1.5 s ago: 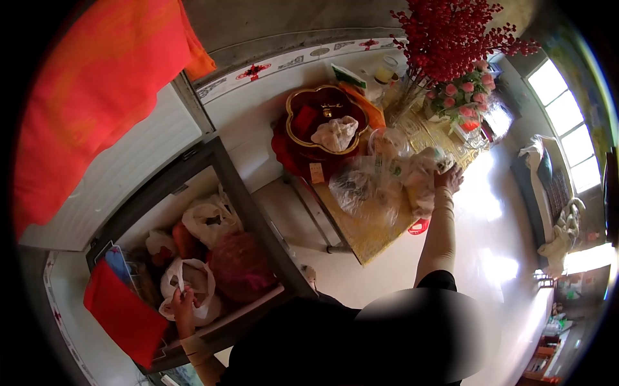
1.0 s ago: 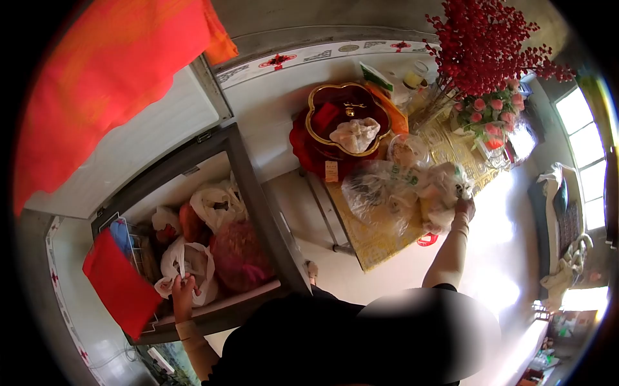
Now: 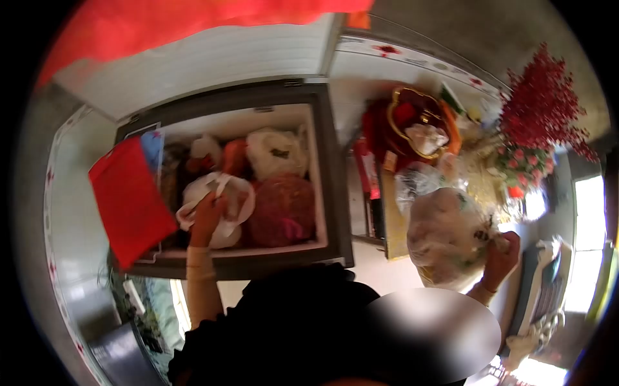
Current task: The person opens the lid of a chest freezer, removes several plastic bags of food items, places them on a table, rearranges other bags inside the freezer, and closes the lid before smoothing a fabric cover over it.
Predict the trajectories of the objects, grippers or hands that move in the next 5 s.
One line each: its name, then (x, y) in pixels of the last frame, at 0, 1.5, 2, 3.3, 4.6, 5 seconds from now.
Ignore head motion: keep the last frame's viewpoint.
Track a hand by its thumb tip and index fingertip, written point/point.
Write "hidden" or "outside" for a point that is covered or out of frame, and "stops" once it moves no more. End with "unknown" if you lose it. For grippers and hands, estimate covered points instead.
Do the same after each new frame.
white plastic food bag with yellow and black print: (448, 236) (215, 165) (236, 176) (203, 189) stops
flat red food packet: (131, 201) (131, 201) (131, 201) (123, 199) (177, 157) (209, 165)
white plastic bag with loop handles: (219, 206) (203, 216) (204, 230) stops
left hand: (223, 198)/(224, 198) (221, 214)/(215, 210) (241, 199)/(233, 177) (170, 211)/(158, 200) (182, 220)/(159, 198) (243, 204)/(225, 184)
right hand: (492, 241)/(501, 237) (232, 204)/(225, 190) (260, 220)/(252, 213) (424, 230)/(436, 228) (378, 203)/(392, 193) (330, 206)/(344, 191)

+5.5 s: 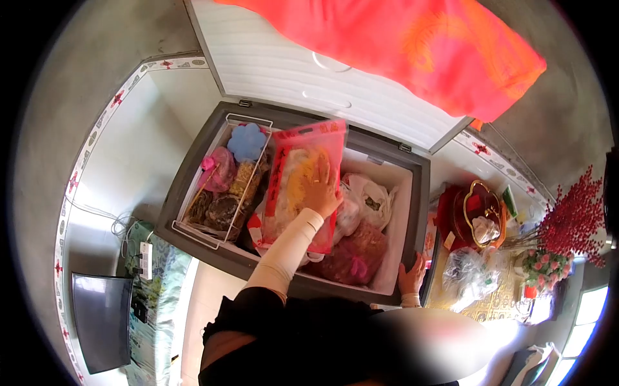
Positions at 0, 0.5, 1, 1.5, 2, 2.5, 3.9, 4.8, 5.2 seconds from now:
white plastic food bag with yellow and black print: (346, 212) (346, 212) (346, 212) (324, 203) (326, 206) (320, 208) (326, 216) (326, 216) hidden
flat red food packet: (303, 185) (290, 193) (290, 197) (284, 193) (284, 195) (281, 192) (277, 191) (231, 205) hidden
red fabric cover with gold pattern: (406, 43) (406, 43) (406, 43) (406, 43) (406, 43) (406, 43) (369, 9) (303, 76) (265, 181)
chest freezer lid: (329, 77) (329, 77) (329, 77) (329, 77) (329, 77) (329, 77) (325, 73) (290, 93) (248, 183)
left hand: (339, 191)/(334, 166) (321, 200)/(321, 181) (317, 203)/(318, 183) (313, 203)/(314, 185) (313, 205)/(313, 186) (307, 198)/(309, 182) (305, 197)/(300, 173) (230, 144)/(254, 116) (178, 228)/(192, 198)
right hand: (403, 265)/(420, 251) (401, 270)/(419, 255) (370, 264)/(379, 249) (326, 222)/(325, 210) (322, 231)/(323, 224) (350, 229)/(351, 223) outside (456, 72)/(476, 57) (382, 259)/(442, 213)

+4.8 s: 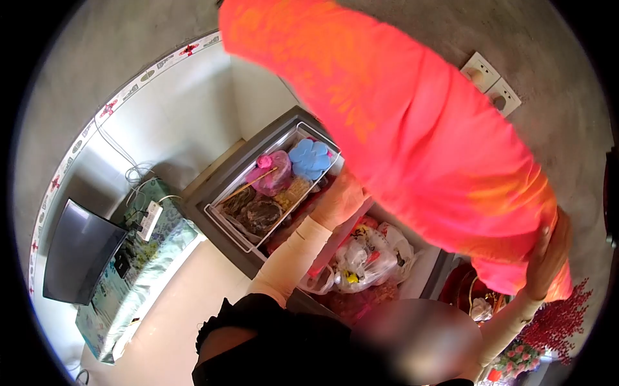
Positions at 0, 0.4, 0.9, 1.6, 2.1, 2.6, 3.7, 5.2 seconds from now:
red fabric cover with gold pattern: (406, 130) (343, 217) (375, 276) (362, 273) (375, 278) (385, 248) (435, 248) (357, 250)
chest freezer lid: (397, 145) (350, 223) (410, 296) (394, 317) (394, 317) (394, 317) (394, 317) hidden
left hand: (342, 175)/(365, 154) (257, 238)/(275, 208) (214, 317)/(239, 273) (229, 231)/(247, 212) (334, 188)/(361, 182) (389, 98)/(400, 93) (390, 0)/outside (212, 225)/(194, 205)
right hand: (547, 218)/(556, 203) (457, 322)/(495, 298) (404, 363)/(413, 354) (421, 341)/(438, 341) (346, 359)/(377, 343) (438, 339)/(449, 329) (555, 320)/(569, 310) (392, 372)/(395, 363)

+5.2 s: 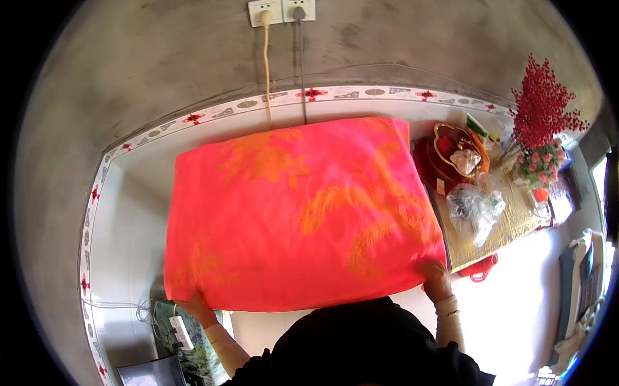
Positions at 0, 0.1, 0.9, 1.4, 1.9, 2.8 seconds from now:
red fabric cover with gold pattern: (300, 214) (302, 215) (335, 226) (363, 212) (389, 204) (369, 207)
left hand: (193, 288)/(173, 285) (194, 290)/(174, 287) (328, 263)/(325, 240) (366, 256)/(366, 238) (383, 273)/(379, 252) (349, 293)/(337, 271)
right hand: (425, 276)/(418, 267) (426, 281)/(421, 269) (404, 282)/(419, 258) (424, 277)/(436, 256) (477, 231)/(489, 227) (438, 252)/(440, 249)

